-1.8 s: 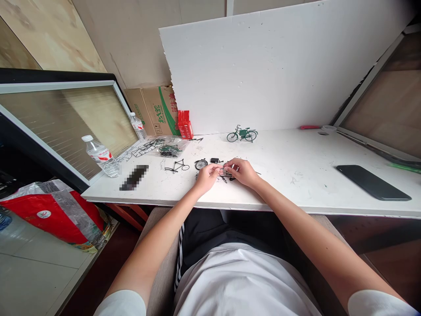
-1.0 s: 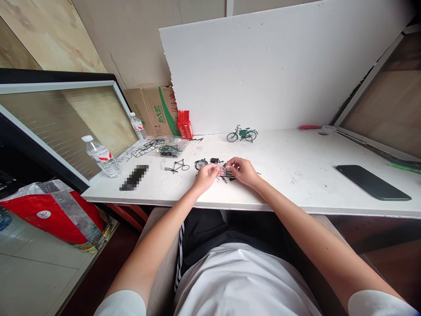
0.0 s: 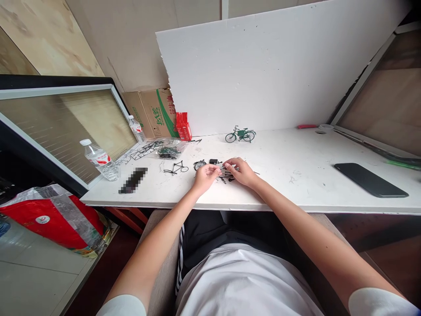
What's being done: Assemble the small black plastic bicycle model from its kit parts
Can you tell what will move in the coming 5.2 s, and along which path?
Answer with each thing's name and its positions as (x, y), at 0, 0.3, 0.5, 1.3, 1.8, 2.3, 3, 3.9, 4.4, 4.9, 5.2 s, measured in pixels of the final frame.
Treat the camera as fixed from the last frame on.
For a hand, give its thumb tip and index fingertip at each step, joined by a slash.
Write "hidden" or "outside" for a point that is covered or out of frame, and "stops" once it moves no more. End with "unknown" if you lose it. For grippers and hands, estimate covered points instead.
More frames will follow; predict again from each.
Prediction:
right hand: (225, 164)/(223, 167) (225, 165)/(223, 170) (225, 164)/(223, 172) stops

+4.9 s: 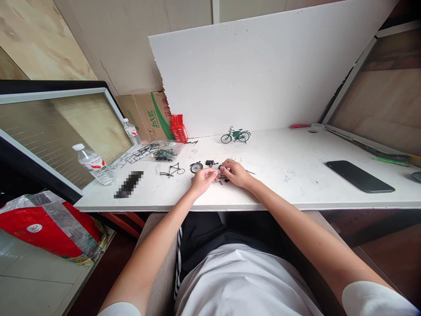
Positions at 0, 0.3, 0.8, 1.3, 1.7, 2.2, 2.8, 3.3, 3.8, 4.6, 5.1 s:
small thin black bicycle handlebar piece: (218, 170) (218, 170) (217, 169) (215, 171) (215, 172) (215, 172) (214, 170) (211, 168) (207, 168) (202, 167) (203, 167)
left hand: (220, 172)/(219, 172) (219, 171)/(219, 172) (218, 171)/(218, 172) (218, 171)/(218, 173) (217, 171)/(216, 172) (218, 172)/(217, 172) (216, 171)/(215, 170) (212, 168)/(209, 166) (207, 165)/(204, 164) (203, 164)/(199, 164) (204, 164)/(199, 164)
right hand: (221, 167)/(221, 174) (220, 168)/(221, 175) (221, 164)/(222, 172) (234, 158)/(234, 161) (244, 170)/(244, 168) (238, 165)/(236, 166) (241, 157)/(237, 154) (234, 152)/(232, 149) (223, 162)/(226, 165) (215, 181)/(213, 182) (214, 181)/(217, 180)

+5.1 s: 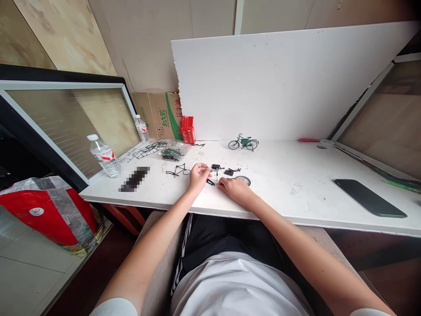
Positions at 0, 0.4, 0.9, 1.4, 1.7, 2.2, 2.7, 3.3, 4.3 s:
small thin black bicycle handlebar piece: (210, 170) (210, 169) (217, 173) stops
tiny black plastic kit part: (218, 183) (219, 178) (221, 175) stops
left hand: (211, 167)/(206, 167) (211, 166)/(205, 166) (220, 173)/(216, 170) (221, 174)/(216, 171) (221, 174)/(215, 170) (221, 173)/(215, 169) (220, 174)/(215, 170) (221, 173)/(215, 169) (223, 180)/(217, 170)
right hand: (219, 185)/(222, 185) (222, 179)/(221, 179) stops

